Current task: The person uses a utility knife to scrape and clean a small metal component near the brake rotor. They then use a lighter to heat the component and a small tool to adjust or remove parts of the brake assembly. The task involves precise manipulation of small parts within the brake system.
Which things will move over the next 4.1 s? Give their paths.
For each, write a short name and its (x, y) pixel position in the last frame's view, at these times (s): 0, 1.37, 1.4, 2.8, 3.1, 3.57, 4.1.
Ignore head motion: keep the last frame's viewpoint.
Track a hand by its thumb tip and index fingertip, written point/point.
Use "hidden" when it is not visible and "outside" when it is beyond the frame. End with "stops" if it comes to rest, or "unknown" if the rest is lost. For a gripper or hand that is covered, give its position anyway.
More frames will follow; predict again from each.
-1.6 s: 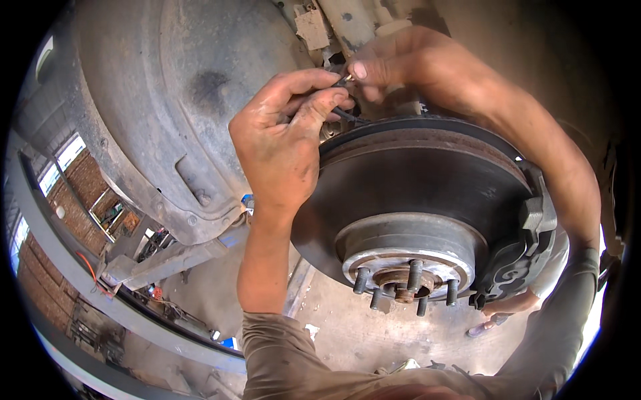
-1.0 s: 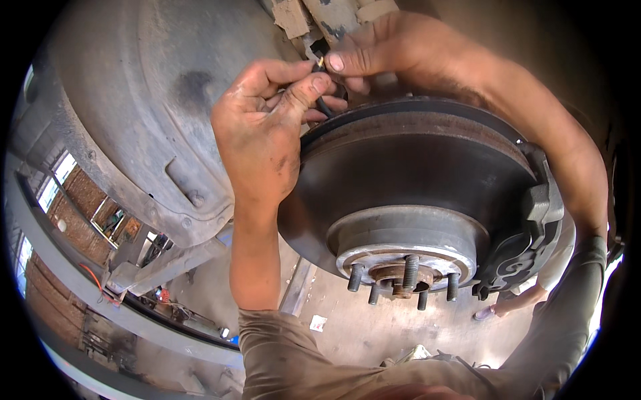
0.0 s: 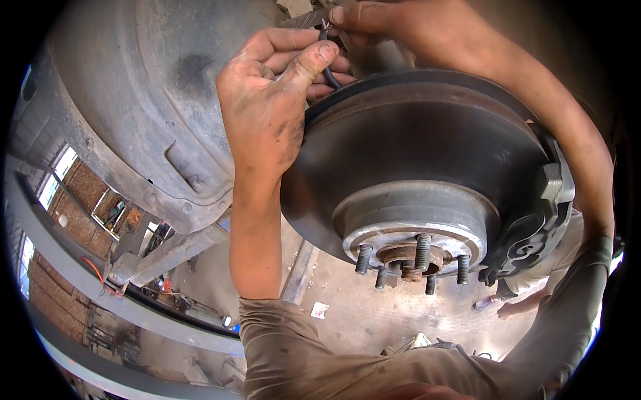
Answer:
black cable with exposed wire ends: (324, 38) (327, 34) (329, 33) hidden (339, 9) (328, 6) (330, 6)
utility knife blade: (304, 19) hidden hidden hidden hidden hidden outside
left hand: (330, 42)/(316, 38) (335, 42)/(318, 28) (337, 43)/(319, 28) (328, 54)/(322, 34) (338, 19)/(347, 7) (328, 15)/(346, 11) (329, 14)/(347, 9)
right hand: (337, 17)/(353, 45) (351, 39)/(334, 22) (354, 40)/(333, 22) (514, 108)/(455, 44) outside outside outside

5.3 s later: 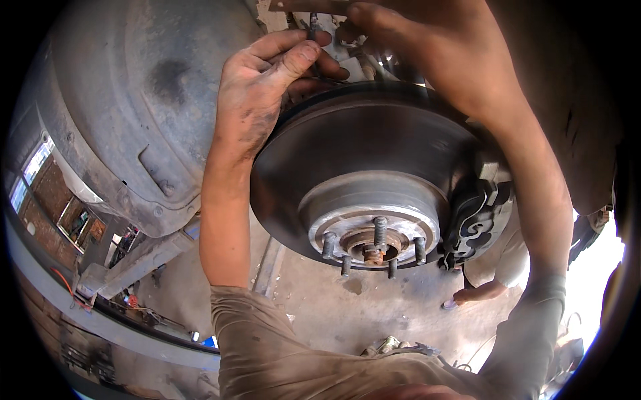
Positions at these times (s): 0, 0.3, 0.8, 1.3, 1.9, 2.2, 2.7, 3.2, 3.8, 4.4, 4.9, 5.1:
black cable with exposed wire ends: (312, 33) (318, 40) (314, 44) (318, 52) (311, 48) (312, 51) (315, 51) (308, 50) (305, 49) (305, 46) (302, 48) (304, 54)
utility knife blade: (316, 6) (306, 21) (302, 10) (307, 17) (312, 15) (313, 15) (313, 19) (308, 17) (304, 18) (309, 16) (309, 18) (312, 30)
left hand: (314, 44)/(322, 39) (316, 46)/(326, 45) (316, 53)/(321, 47) (316, 60)/(321, 56) (311, 53)/(317, 53) (311, 56)/(317, 56) (312, 62)/(319, 53) (308, 56)/(315, 52) (304, 58)/(311, 42) (302, 56)/(311, 44) (300, 53)/(307, 46) (300, 50)/(310, 49)
right hand: (362, 19)/(369, 13) (345, 45)/(344, 24) (360, 12)/outside (362, 26)/outside (359, 37)/(348, 11) (360, 35)/(351, 9) (359, 39)/(347, 15) (361, 39)/(352, 14) (350, 37)/(345, 17) (351, 37)/(348, 17) (357, 40)/(355, 18) (362, 42)/(360, 20)

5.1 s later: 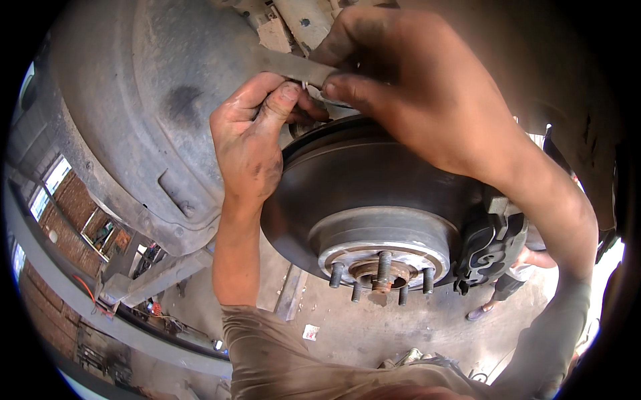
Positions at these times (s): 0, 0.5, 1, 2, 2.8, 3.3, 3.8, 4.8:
black cable with exposed wire ends: (299, 86) (303, 80) (301, 84) (300, 74) (291, 80) (285, 84) (271, 88) (296, 73)
utility knife blade: (295, 67) (291, 57) (293, 54) (289, 52) hidden hidden (265, 101) (313, 77)
right hand: (350, 74)/(347, 48) (353, 79)/(353, 54) (354, 77)/(353, 52) (334, 80)/(335, 73) unknown

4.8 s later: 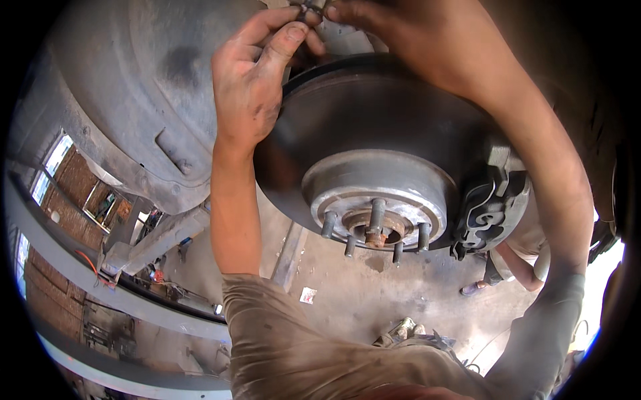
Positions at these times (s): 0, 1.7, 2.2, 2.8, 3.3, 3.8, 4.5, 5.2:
black cable with exposed wire ends: (303, 13) hidden hidden hidden (244, 80) (250, 76) (242, 67) (239, 78)
utility knife blade: (319, 4) hidden hidden hidden (298, 92) (275, 84) (264, 107) (365, 23)
right hand: outside (437, 265)/(441, 263) unknown

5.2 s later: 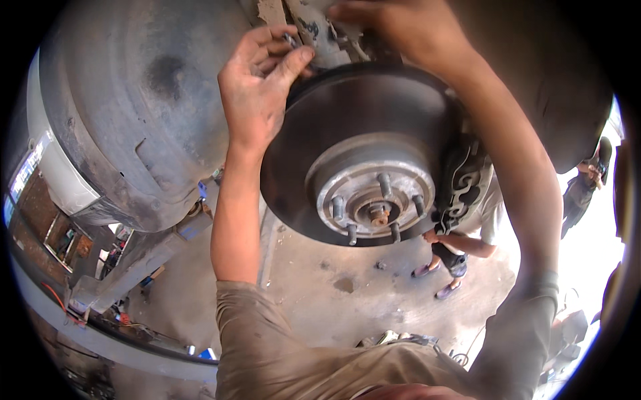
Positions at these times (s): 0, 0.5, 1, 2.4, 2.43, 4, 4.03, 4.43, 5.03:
black cable with exposed wire ends: (292, 42) (268, 103) (282, 113) (289, 105) (292, 105) (277, 70) (277, 70) (264, 72) (264, 70)
utility knife blade: (368, 25) (387, 15) hidden hidden hidden hidden hidden hidden hidden
left hand: (310, 52)/(294, 32) (268, 103)/(262, 99) (274, 107)/(271, 107) (279, 101)/(280, 100) (280, 101)/(280, 100) (293, 79)/(279, 56) (292, 80)/(278, 58) (276, 83)/(262, 60) (276, 78)/(269, 58)
right hand: (337, 12)/outside (411, 17)/(404, 8) outside outside outside (390, 352)/(393, 348) (389, 351)/(393, 349) (388, 348)/(393, 347) (396, 345)/(400, 345)

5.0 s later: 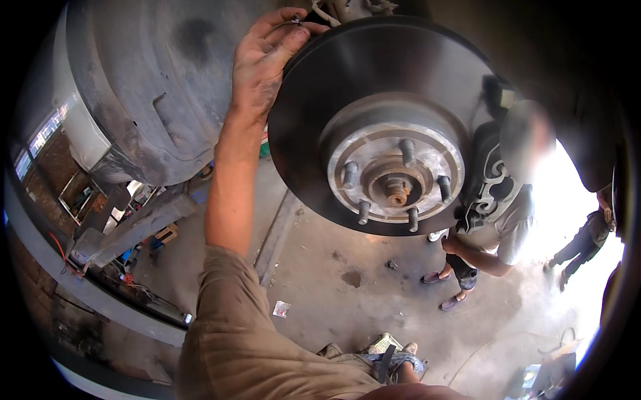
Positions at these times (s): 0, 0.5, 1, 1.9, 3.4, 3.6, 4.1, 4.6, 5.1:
black cable with exposed wire ends: (294, 22) (304, 25) (301, 26) (296, 27) hidden (317, 25) hidden hidden hidden
left hand: (306, 30)/(301, 13) (304, 29)/(304, 15) (306, 28)/(305, 14) (305, 35)/(300, 19) (312, 34)/(312, 17) (323, 33)/(322, 18) (324, 32)/(323, 16) (317, 31)/(313, 15) (323, 33)/(322, 17)
right hand: (391, 348)/(395, 348) (394, 357)/(397, 358) (397, 363)/(400, 363) (391, 353)/(394, 354) (391, 356)/(393, 356) (392, 356)/(393, 356) (417, 368)/(418, 369) (394, 348)/(385, 351) (398, 351)/(392, 357)

